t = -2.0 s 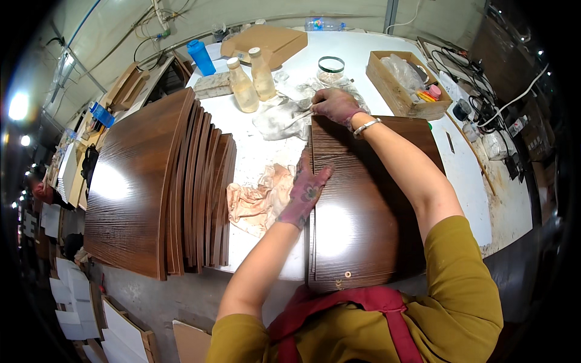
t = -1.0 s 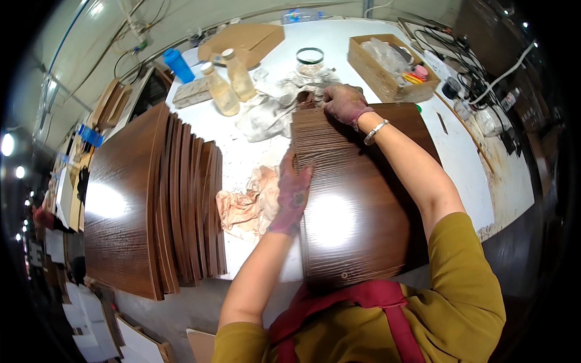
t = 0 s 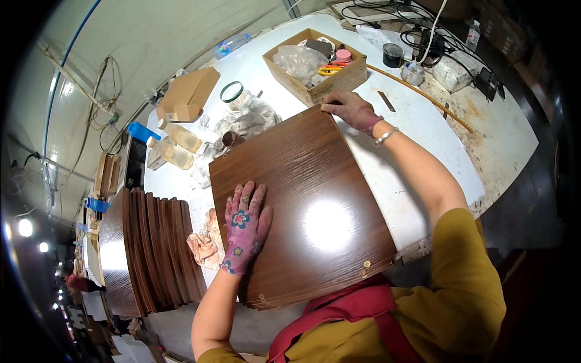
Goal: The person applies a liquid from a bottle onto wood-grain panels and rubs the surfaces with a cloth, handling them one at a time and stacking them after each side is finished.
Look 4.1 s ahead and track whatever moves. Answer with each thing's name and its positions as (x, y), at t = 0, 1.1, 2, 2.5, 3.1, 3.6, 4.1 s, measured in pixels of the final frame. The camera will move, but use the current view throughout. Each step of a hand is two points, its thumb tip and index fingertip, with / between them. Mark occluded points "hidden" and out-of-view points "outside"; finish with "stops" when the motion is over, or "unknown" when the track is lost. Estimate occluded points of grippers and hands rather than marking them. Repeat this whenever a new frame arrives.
small stained cloth wad: (323, 104) (395, 264) (397, 250) (248, 295) (249, 276) (230, 295) (218, 216)
left hand: (266, 209)/(261, 188) (265, 202)/(259, 181) (267, 218)/(268, 197) (269, 216)/(268, 195) (322, 262)/(315, 240) (330, 274)/(320, 249) (336, 271)/(320, 238)
right hand: (323, 105)/(325, 104) (402, 267)/(399, 263) (393, 253)/(398, 248) (259, 298)/(260, 295) (254, 284)/(250, 271) (244, 300)/(242, 294) (222, 213)/(222, 212)

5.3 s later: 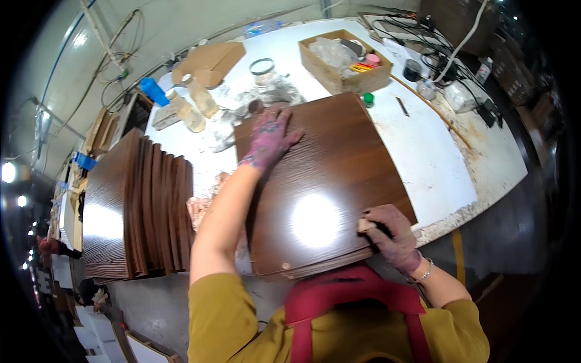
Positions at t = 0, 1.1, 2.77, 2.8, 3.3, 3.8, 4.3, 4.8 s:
dark wood-grain panel: (322, 186) (319, 188) (350, 203) (393, 206) (330, 190) (318, 188) (322, 182) (325, 185)
small stained cloth wad: (366, 225) (247, 113) (488, 186) (494, 195) (418, 197) (419, 193) (401, 175) (243, 122)
left hand: (303, 132)/(291, 110) (318, 121)/(313, 103) (217, 298)/(193, 229) (263, 304)/(261, 263) (346, 271)/(348, 245) (247, 129)/(242, 126) (272, 145)/(259, 124) (312, 164)/(306, 141)
right hand: (369, 232)/(368, 223) (247, 113)/(247, 109) (501, 176)/(497, 160) (502, 174)/(498, 160) (427, 205)/(420, 192) (429, 197)/(419, 186) (404, 176)/(395, 167) (245, 124)/(247, 119)

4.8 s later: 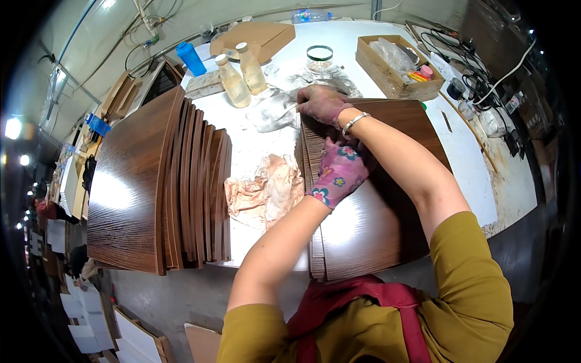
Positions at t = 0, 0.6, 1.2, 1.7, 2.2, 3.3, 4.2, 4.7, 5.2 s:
small stained cloth wad: (300, 106) (332, 99) (406, 94) (408, 97) (417, 115) (463, 232) (311, 269) (367, 270) (458, 232)
left hand: (371, 161)/(366, 137) (369, 158)/(361, 134) (363, 159)/(357, 132) (375, 167)/(372, 141) (374, 167)/(372, 141) (378, 179)/(384, 155) stops
right hand: (303, 109)/(303, 104) (332, 104)/(336, 100) (408, 98)/(409, 97) (410, 99)/(408, 98) (417, 116)/(414, 115) (458, 238)/(461, 234) (321, 273)/(323, 274) (371, 272)/(374, 269) (458, 236)/(461, 234)

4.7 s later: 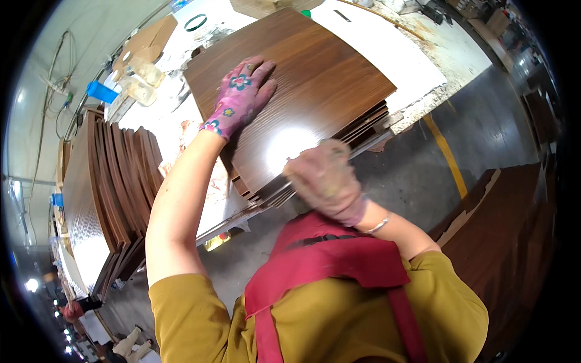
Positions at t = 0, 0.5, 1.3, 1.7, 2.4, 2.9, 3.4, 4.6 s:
dark wood-grain panel: (286, 91) (286, 91) (286, 91) (286, 91) (286, 91) (274, 87) (274, 71) (103, 207)
small stained cloth wad: (289, 169) (387, 92) (241, 203) (239, 190) (186, 62) (338, 27) (353, 32) (68, 219)
left hand: (269, 84)/(267, 64) (266, 84)/(265, 63) (328, 118)/(314, 89) (326, 118)/(321, 96) (337, 115)/(314, 87) (255, 193)/(250, 191) (265, 159)/(268, 161) (81, 267)/(80, 263)
right hand: (296, 169)/(294, 163) (389, 97)/(391, 92) (251, 198)/(244, 193) (248, 183)/(245, 180) (185, 57)/(186, 58) (337, 26)/(332, 27) (354, 25)/(344, 20) (66, 219)/(66, 208)

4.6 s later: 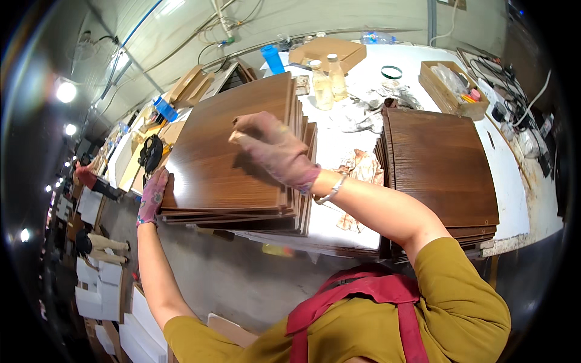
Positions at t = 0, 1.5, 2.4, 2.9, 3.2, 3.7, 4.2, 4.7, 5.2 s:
dark wood-grain panel: (229, 150) (227, 133) stops
small stained cloth wad: (236, 136) (392, 105) (420, 110) (465, 117) (464, 116) (467, 117) (464, 119) (468, 127) (490, 195)
left hand: (166, 173)/(163, 168) (433, 164)/(425, 145) (429, 163)/(426, 142) (422, 161)/(422, 142) (419, 162)/(421, 143) (418, 162)/(420, 143) (419, 161)/(420, 143) (418, 158)/(420, 141) (417, 153)/(419, 138)
right hand: (238, 135)/(240, 126) (394, 108)/(394, 106) (422, 113)/(420, 112) (465, 120)/(464, 116) (466, 116)/(464, 116) (466, 117)/(465, 116) (466, 118)/(464, 118) (470, 128)/(466, 128) (492, 200)/(489, 198)

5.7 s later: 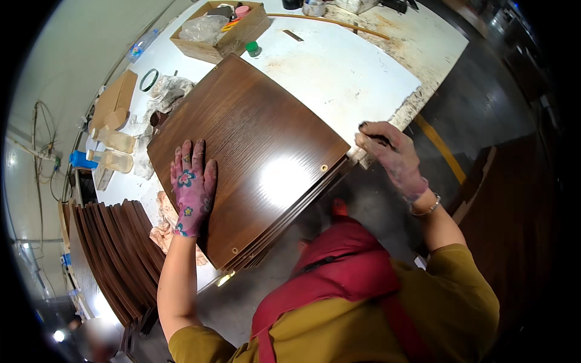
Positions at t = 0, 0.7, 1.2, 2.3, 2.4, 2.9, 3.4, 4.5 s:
dark wood-grain panel: (247, 156) (247, 156) (247, 156) (247, 156) (247, 156) (247, 156) (247, 156) (231, 142)
small stained cloth wad: (362, 138) (323, 170) (220, 280) (208, 266) (197, 254) (148, 155) (190, 73) (282, 135)
left hand: (209, 161)/(197, 141) (214, 158)/(201, 139) (215, 155)/(202, 136) (275, 185)/(260, 162) (278, 183)/(257, 159) (285, 181)/(257, 159) (267, 189)/(242, 168) (169, 101)/(166, 111)
right hand: (363, 142)/(361, 135) (322, 180)/(324, 173) (230, 277)/(224, 274) (219, 262)/(217, 260) (213, 252)/(211, 250) (151, 155)/(153, 156) (191, 75)/(190, 72) (283, 141)/(283, 135)

